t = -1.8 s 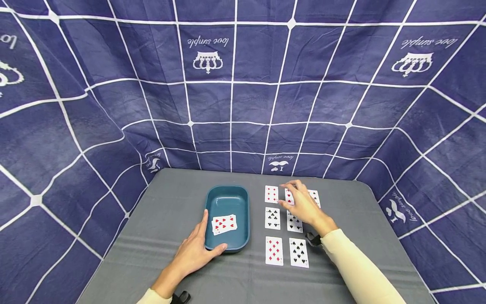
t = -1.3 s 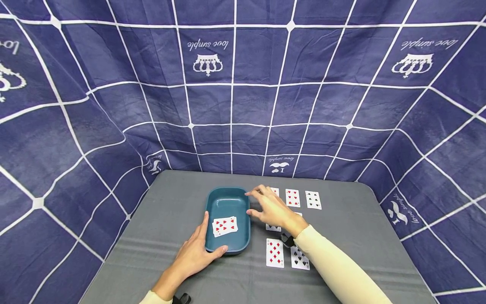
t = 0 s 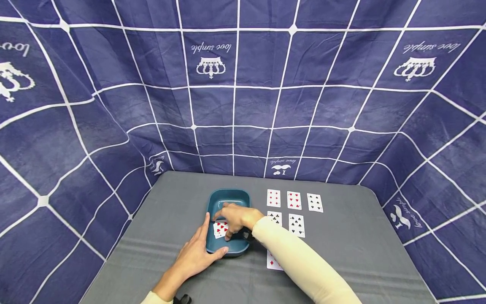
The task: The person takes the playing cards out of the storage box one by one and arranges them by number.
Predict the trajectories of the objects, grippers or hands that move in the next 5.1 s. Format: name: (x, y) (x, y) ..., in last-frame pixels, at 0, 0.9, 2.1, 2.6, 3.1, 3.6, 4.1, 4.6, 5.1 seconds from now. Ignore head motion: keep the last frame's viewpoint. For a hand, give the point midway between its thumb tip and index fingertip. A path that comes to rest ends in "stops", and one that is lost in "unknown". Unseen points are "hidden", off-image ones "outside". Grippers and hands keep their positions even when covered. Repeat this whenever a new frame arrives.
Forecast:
seven of hearts playing card: (223, 229) (224, 230) (226, 227) (229, 222) (232, 218) (233, 208) (249, 204) (266, 206) (287, 210)
right hand: (215, 234) (218, 236) (217, 225) (220, 218) (224, 212) (229, 199) (245, 194) (263, 198) (285, 205)

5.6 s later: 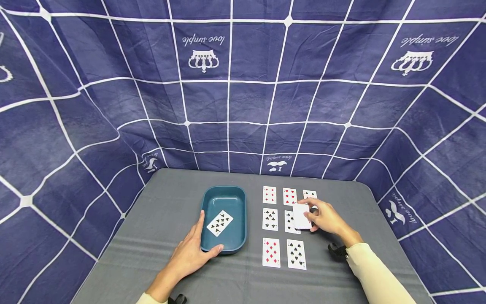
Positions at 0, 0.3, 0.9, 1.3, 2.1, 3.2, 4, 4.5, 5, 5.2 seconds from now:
seven of hearts playing card: (302, 216) (312, 222) (315, 225) stops
right hand: (300, 211) (309, 218) (312, 222) (315, 222) (309, 214) (220, 216) (208, 226) stops

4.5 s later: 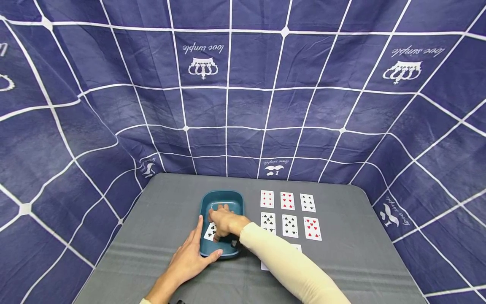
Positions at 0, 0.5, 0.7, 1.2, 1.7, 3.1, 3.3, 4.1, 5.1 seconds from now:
nine of clubs playing card: (214, 230) (214, 229) (214, 229) (214, 229) (213, 228) (213, 227) (213, 227) (213, 227) (219, 221)
right hand: (207, 235) (207, 232) (207, 232) (208, 232) (208, 230) (209, 231) (208, 230) (208, 229) (211, 225)

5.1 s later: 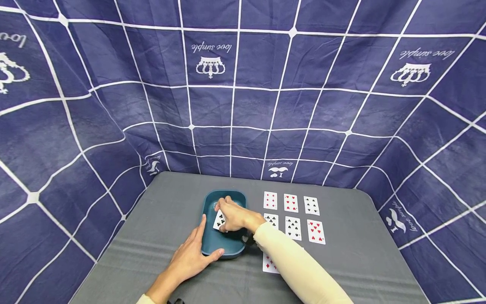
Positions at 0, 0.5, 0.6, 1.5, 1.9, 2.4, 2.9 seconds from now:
nine of clubs playing card: (222, 220) (241, 218) (248, 218) (306, 238) (322, 251) (325, 261) (324, 261)
right hand: (214, 224) (232, 222) (238, 220) (298, 238) (315, 255) (319, 274) (318, 274)

